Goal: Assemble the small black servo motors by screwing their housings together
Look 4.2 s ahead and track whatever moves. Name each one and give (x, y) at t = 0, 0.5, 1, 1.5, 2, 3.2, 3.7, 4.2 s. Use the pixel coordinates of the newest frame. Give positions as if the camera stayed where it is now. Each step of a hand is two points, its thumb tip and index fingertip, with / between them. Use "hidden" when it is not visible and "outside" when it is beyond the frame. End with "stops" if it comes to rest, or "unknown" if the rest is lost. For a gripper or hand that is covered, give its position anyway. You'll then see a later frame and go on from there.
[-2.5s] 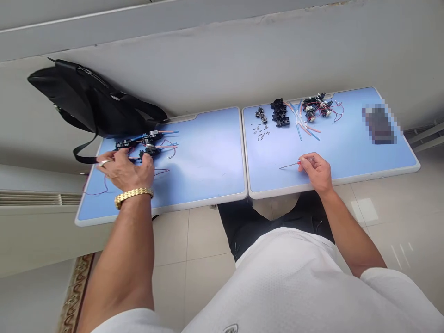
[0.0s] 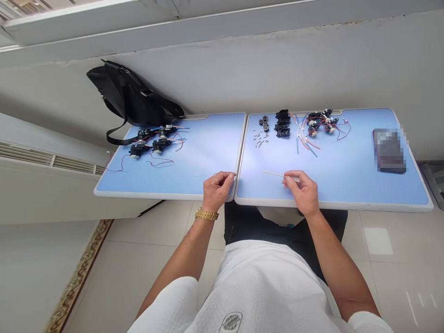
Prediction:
small screwdriver with red handle: (281, 176) (287, 174) (291, 174) (285, 159) (298, 122) (354, 108) (362, 127) (360, 122)
left hand: (232, 176)/(236, 177) (232, 159)/(234, 165) (237, 135)/(239, 140) (233, 135)/(236, 141) (218, 111)/(224, 120) (232, 119)/(234, 133) (235, 120)/(239, 131) (238, 121)/(241, 131)
right hand: (285, 177)/(283, 177) (290, 174)/(292, 174) (292, 174)/(297, 175) (285, 152)/(291, 156) (304, 116)/(304, 124) (350, 109)/(356, 108) (351, 124)/(351, 128) (349, 126)/(347, 132)

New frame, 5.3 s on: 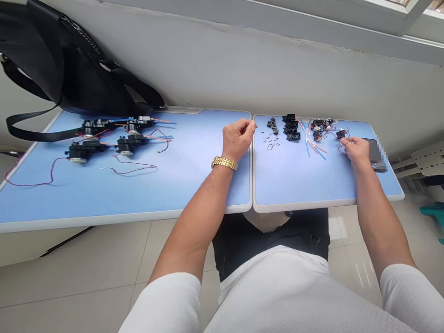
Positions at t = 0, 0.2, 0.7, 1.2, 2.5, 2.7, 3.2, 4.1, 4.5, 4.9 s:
small screwdriver with red handle: (349, 135) (369, 133) (376, 139) (309, 162) (299, 133) (296, 134) (291, 145) (294, 140) (291, 141) (289, 140)
black servo motor with white gears and wires: (341, 134) (358, 130) (363, 135) (299, 135) (268, 127) (270, 133) (275, 139) (277, 144) stops
left hand: (253, 122)/(255, 132) (254, 123)/(256, 132) (254, 125)/(257, 133) (289, 145)/(291, 139) (271, 135)/(269, 128) (270, 141)/(271, 133) (280, 149)/(278, 136) (269, 142)/(265, 147) (271, 147)/(259, 156) (272, 153)/(267, 148)
right hand: (339, 139)/(344, 142) (354, 134)/(355, 136) (361, 136)/(362, 143) (301, 150)/(302, 146) (291, 134)/(289, 131) (288, 135)/(285, 134) (279, 144)/(277, 142) stops

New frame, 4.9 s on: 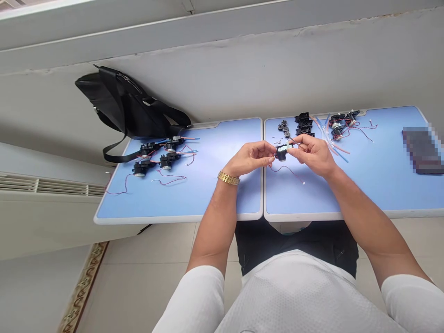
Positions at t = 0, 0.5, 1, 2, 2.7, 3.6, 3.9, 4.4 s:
small screwdriver with red handle: (298, 144) (299, 144) (298, 149) (319, 126) (321, 126) hidden hidden (305, 141)
black servo motor with white gears and wires: (282, 152) (283, 150) (279, 154) (250, 135) (262, 143) (280, 157) stops
black plastic housing cover: hidden hidden hidden (307, 137) (304, 135) (295, 153) (292, 155) (301, 143)
left hand: (278, 161)/(276, 154) (278, 159)/(274, 154) (286, 167)/(289, 154) (259, 141)/(255, 135) (271, 151)/(265, 143) (288, 163)/(285, 158) (285, 162)/(285, 158) (287, 160)/(285, 154)
right hand: (285, 150)/(288, 148) (286, 150)/(289, 145) (281, 158)/(284, 151) (311, 143)/(311, 132) (308, 142)/(311, 136) (286, 156)/(285, 146) (285, 159)/(280, 149) (294, 144)/(294, 131)

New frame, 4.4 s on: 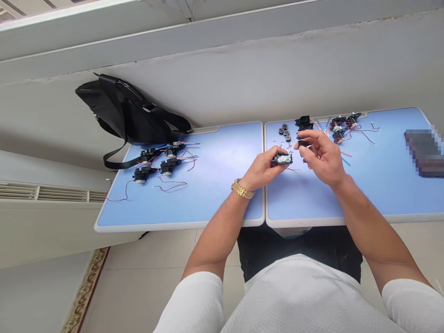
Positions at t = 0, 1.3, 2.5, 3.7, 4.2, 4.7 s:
small screwdriver with red handle: (307, 145) (309, 137) (308, 160) (303, 162) stops
black plastic housing cover: (303, 148) (299, 153) (287, 156) (283, 157) (287, 156) (287, 157)
right hand: (296, 149)/(296, 136) (298, 139)/(307, 149) (287, 163)/(288, 154) (289, 164)/(282, 153) stops

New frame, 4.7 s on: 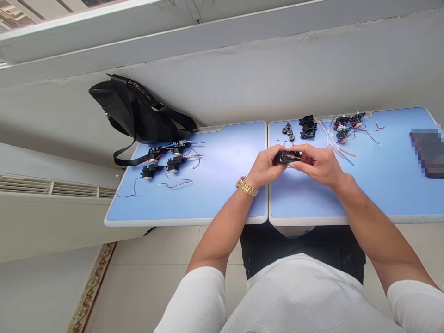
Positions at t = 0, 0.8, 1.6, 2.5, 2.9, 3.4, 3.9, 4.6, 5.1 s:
left hand: (285, 163)/(289, 157) (283, 162)/(288, 156) (290, 165)/(289, 160) (289, 151)/(285, 158) (288, 147)/(280, 157) (288, 150)/(282, 157) (275, 135)/(281, 157) (274, 135)/(280, 157) (288, 147)/(281, 157)

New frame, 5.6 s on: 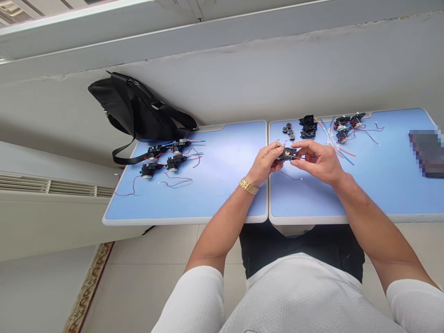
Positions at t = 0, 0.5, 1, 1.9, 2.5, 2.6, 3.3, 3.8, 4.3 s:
small screwdriver with red handle: (307, 157) (307, 157) (310, 155) (309, 151) (327, 148) (323, 149) (313, 158) (310, 158) (308, 158)
black plastic housing cover: (291, 153) (291, 153) (290, 148) (291, 145) (308, 132) (304, 136) (290, 149) stops
left hand: (287, 147)/(281, 155) (287, 146)/(280, 155) (281, 138)/(282, 154) (288, 145)/(284, 154) (270, 129)/(283, 149) (273, 130)/(284, 149) (295, 160)/(285, 156) (292, 160)/(288, 154) (289, 161)/(286, 156)
right hand: (291, 162)/(290, 149) (291, 161)/(290, 151) (293, 156)/(295, 148) (291, 151)/(295, 146) (308, 143)/(313, 130) (307, 144)/(311, 131) (294, 157)/(293, 146) (291, 158)/(290, 148) (293, 159)/(290, 149)

